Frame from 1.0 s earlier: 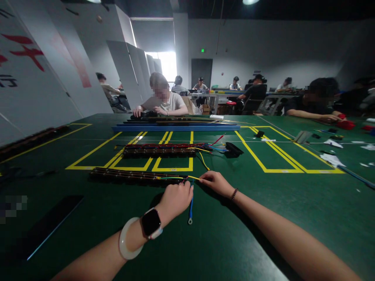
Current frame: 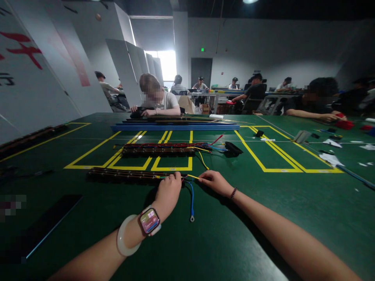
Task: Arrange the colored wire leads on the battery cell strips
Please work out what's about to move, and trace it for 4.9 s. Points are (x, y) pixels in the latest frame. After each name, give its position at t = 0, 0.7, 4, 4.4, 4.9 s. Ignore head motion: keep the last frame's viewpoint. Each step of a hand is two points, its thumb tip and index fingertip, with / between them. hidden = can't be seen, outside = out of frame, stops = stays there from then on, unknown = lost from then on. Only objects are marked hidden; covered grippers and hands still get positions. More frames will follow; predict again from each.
left hand: (175, 181)/(178, 178) (191, 192)/(200, 181) (194, 196)/(192, 197) stops

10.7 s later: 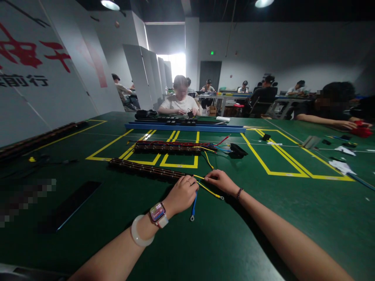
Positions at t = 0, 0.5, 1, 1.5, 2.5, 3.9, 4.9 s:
right hand: (206, 179)/(205, 181) (194, 190)/(202, 185) (196, 183)/(201, 187) (197, 191)/(198, 191) (207, 178)/(215, 181) (187, 178)/(187, 177) (201, 179)/(202, 180)

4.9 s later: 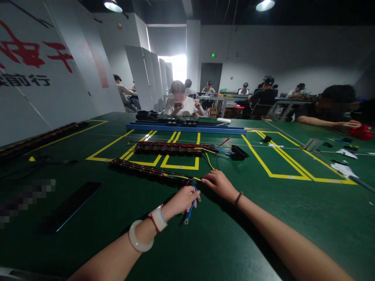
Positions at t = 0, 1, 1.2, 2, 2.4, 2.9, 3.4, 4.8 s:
battery cell strip with blue, yellow and red leads: (152, 173) (149, 171) (150, 171) (139, 169) (138, 165) (147, 158) (149, 157) (248, 173)
bundle of red-black battery cell strips: (171, 148) (171, 148) (171, 148) (171, 148) (171, 148) (171, 148) (166, 148) (256, 166)
left hand: (201, 191)/(199, 199) (187, 179)/(186, 175) (191, 183)/(195, 172) (203, 214)/(203, 213) (203, 214)/(201, 213) (202, 214)/(201, 212) (202, 214)/(201, 212) (202, 209)/(207, 209)
right hand: (202, 180)/(203, 181) (204, 179)/(205, 180) (204, 180)/(205, 181) (170, 182)/(177, 172) (172, 169)/(180, 162) (176, 162)/(177, 149) (174, 159)/(177, 150) (268, 186)/(271, 180)

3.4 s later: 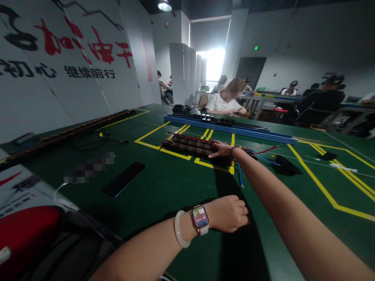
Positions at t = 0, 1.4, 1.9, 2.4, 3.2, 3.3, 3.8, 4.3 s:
battery cell strip with blue, yellow and red leads: (193, 151) (325, 199) outside outside outside stops
bundle of red-black battery cell strips: (200, 144) (325, 189) outside outside hidden hidden hidden hidden
battery cell strip with yellow and green leads: hidden hidden hidden hidden (293, 165) (261, 168) (192, 168) (195, 168)
left hand: (243, 225)/(242, 222) (244, 220)/(249, 221) (244, 219)/(249, 221) (245, 220)/(251, 223) (245, 221)/(250, 224) (245, 221)/(249, 224) (243, 222)/(246, 222) (242, 214)/(244, 217)
right hand: (209, 157)/(211, 148) (336, 219)/(339, 212) unknown

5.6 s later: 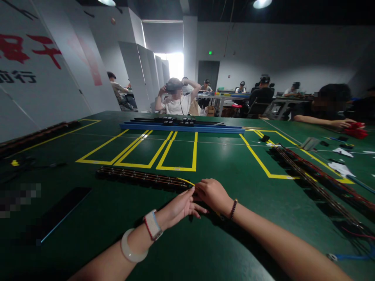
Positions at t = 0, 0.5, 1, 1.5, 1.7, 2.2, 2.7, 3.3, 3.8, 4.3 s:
left hand: (196, 188)/(201, 193) (195, 188)/(200, 196) (198, 193)/(200, 198) (193, 186)/(192, 197) (193, 190)/(191, 200) (199, 198)/(196, 205) (196, 189)/(198, 194) (191, 188)/(196, 193) (195, 188)/(196, 195) (198, 193)/(196, 196)
right hand: (197, 190)/(199, 194) (195, 198)/(199, 198) (201, 181)/(194, 178) (201, 182)/(193, 178) (201, 182)/(193, 178) (192, 191)/(191, 177) (194, 186)/(194, 189) (191, 194)/(196, 192) (199, 181)/(195, 179) (197, 186)/(193, 183)

